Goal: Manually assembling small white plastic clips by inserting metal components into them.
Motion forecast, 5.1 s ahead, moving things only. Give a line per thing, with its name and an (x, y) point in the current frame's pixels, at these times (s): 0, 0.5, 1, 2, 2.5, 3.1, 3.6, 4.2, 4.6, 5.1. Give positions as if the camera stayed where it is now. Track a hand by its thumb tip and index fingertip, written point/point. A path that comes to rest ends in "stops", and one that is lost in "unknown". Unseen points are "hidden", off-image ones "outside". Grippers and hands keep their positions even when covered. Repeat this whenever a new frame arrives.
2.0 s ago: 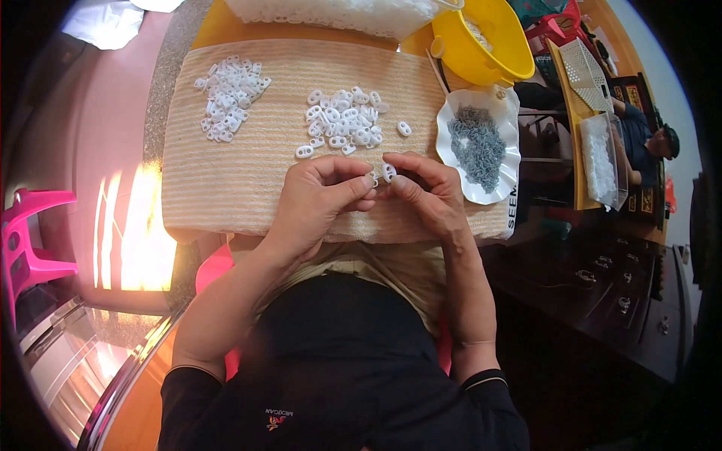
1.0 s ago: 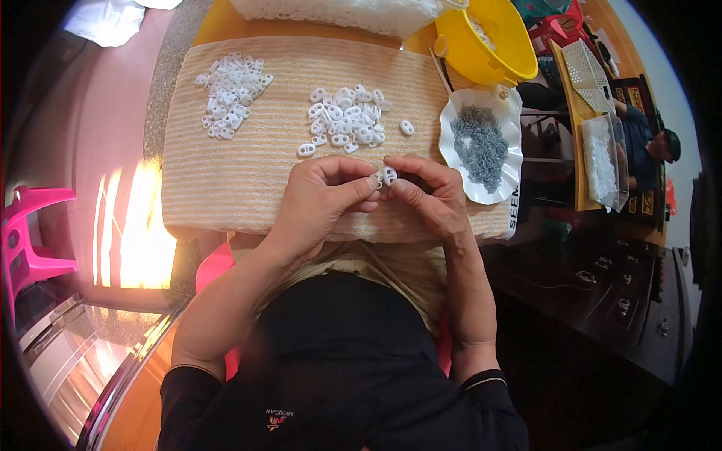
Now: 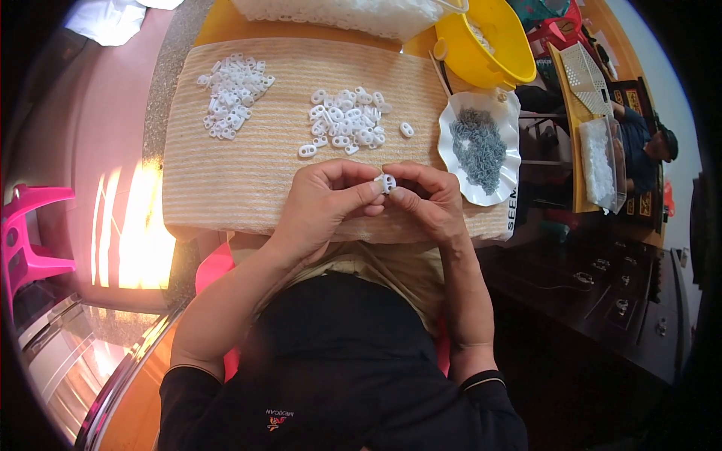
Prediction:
white oval two-hole clip housing: (387, 184) (389, 188) (394, 190) (389, 187) (416, 173) (446, 185) (436, 184) (428, 184) (443, 176) (516, 101)
left hand: (377, 184)/(379, 176) (378, 188)/(379, 182) (381, 188)/(382, 179) (382, 189)/(380, 187) (387, 185)/(389, 180) (390, 192)/(391, 187) stops
right hand: (392, 193)/(385, 171) (394, 199)/(387, 173) (398, 204)/(390, 176) (391, 202)/(386, 179) (418, 176)/(418, 165) (452, 185)/(447, 175) (437, 188)/(436, 175) (426, 191)/(427, 176) (445, 180)/(443, 171) (514, 108)/(509, 101)

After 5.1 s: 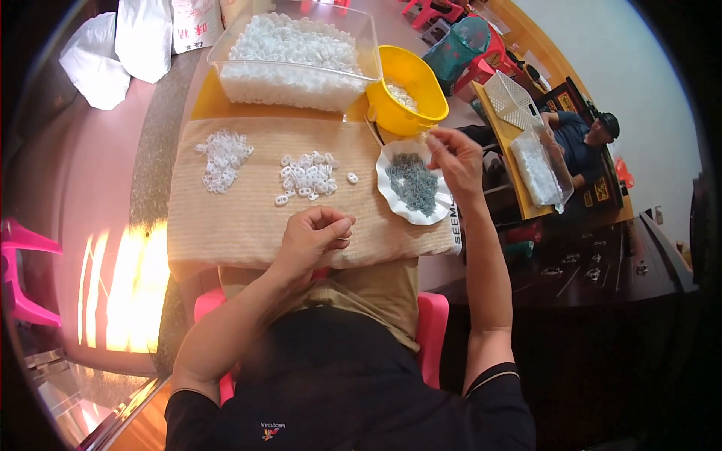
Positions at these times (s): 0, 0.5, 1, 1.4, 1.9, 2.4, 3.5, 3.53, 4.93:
white oval two-hole clip housing: (429, 135) (467, 93) hidden hidden hidden hidden hidden hidden hidden
left hand: (346, 222)/(346, 220) (345, 221)/(346, 220) (343, 220)/(344, 219) (342, 218)/(343, 218) (342, 217)/(344, 218) (340, 216)/(342, 217) (333, 210)/(333, 208) (333, 210)/(333, 208) (337, 211)/(338, 212)
right hand: (427, 141)/(424, 137) (467, 95)/(469, 87) (431, 99)/(437, 91) (364, 172)/(364, 162) (352, 182)/(360, 184) (348, 191)/(352, 188) (343, 183)/(340, 177) (342, 183)/(339, 178) (347, 211)/(341, 208)

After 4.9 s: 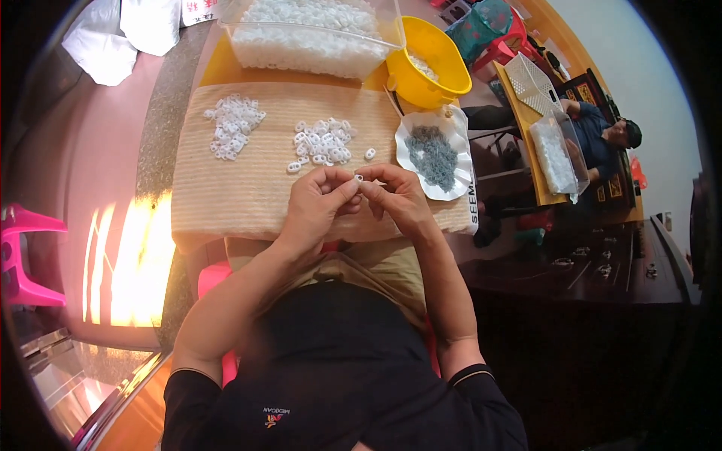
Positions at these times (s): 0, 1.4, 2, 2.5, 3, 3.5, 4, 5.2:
small white plastic clip insert: (359, 178) (368, 193) stops
left hand: (355, 180)/(355, 181) (365, 196)/(365, 188) (365, 196)/(365, 190) stops
right hand: (364, 181)/(358, 178) (438, 178)/(438, 170) (431, 171)/(432, 171) (436, 174)/(434, 171) (431, 191)/(433, 185) (432, 200)/(432, 189) (437, 204)/(435, 194) (375, 203)/(373, 200)

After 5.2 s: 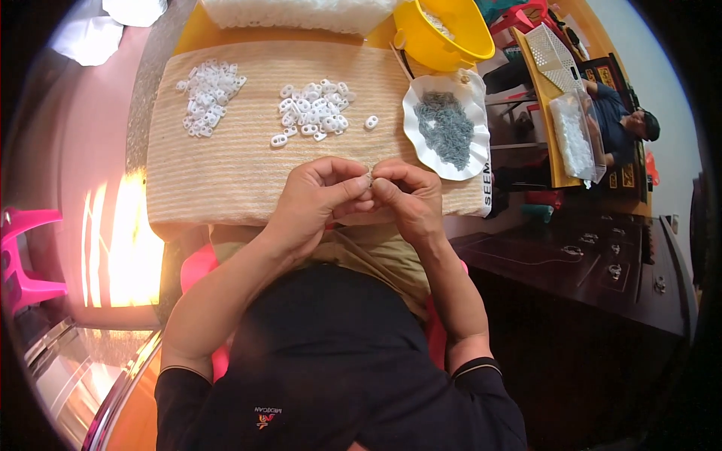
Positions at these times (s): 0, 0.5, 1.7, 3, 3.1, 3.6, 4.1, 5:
small white plastic clip insert: (369, 177) (366, 177) (366, 182) (369, 183) (369, 183) (370, 182) (366, 176) (354, 162)
small metal spring: (372, 178) (369, 181) (369, 181) hidden hidden (376, 182) (373, 176) (363, 160)
left hand: (362, 179)/(366, 173) (360, 180)/(361, 174) (360, 181)/(364, 177) (366, 186)/(368, 178) (367, 186)/(369, 182) (367, 185)/(369, 177) (362, 179)/(365, 169) (350, 163)/(351, 157)
right hand: (376, 184)/(373, 179) (375, 187)/(369, 178) (376, 186)/(370, 183) (377, 184)/(370, 192) (378, 185)/(371, 193) (389, 180)/(377, 183) (390, 177)/(385, 168) (387, 146)/(383, 141)

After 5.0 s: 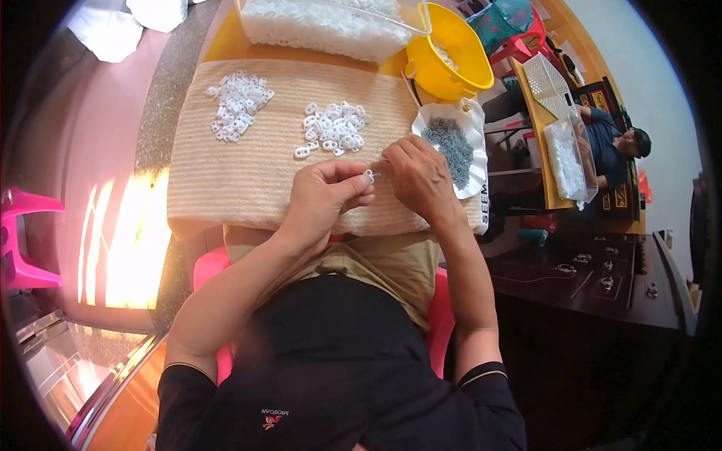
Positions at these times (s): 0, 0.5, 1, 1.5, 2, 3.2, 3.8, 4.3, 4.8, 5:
white oval two-hole clip housing: (384, 142) (384, 142) (380, 181) (383, 181) (386, 181) (386, 185) (382, 187) stops
small white plastic clip insert: (369, 176) (363, 171) (364, 173) (365, 174) (368, 179) (372, 187) (374, 188) stops
right hand: (397, 165)/(394, 160) (404, 190)/(399, 176) (388, 188)/(387, 177) (391, 195)/(382, 184) (385, 191)/(383, 172) (387, 196)/(381, 175) (384, 201)/(378, 178) (383, 201)/(378, 180) unknown

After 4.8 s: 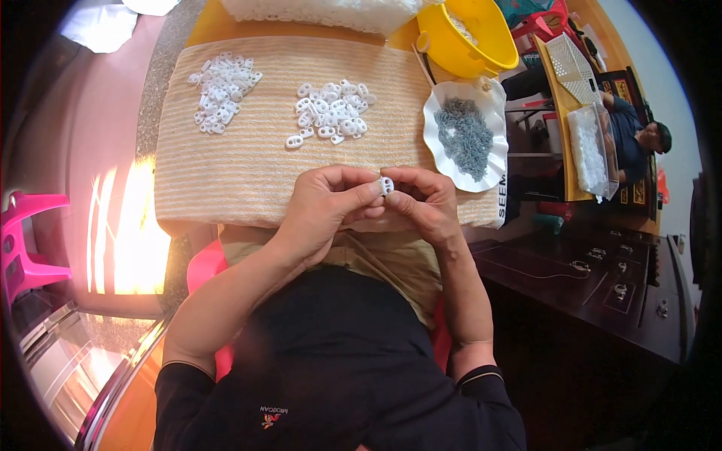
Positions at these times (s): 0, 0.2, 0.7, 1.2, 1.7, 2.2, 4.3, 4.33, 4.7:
white oval two-hole clip housing: (386, 186) (387, 186) (393, 190) (395, 194) (394, 200) (392, 192) hidden hidden hidden

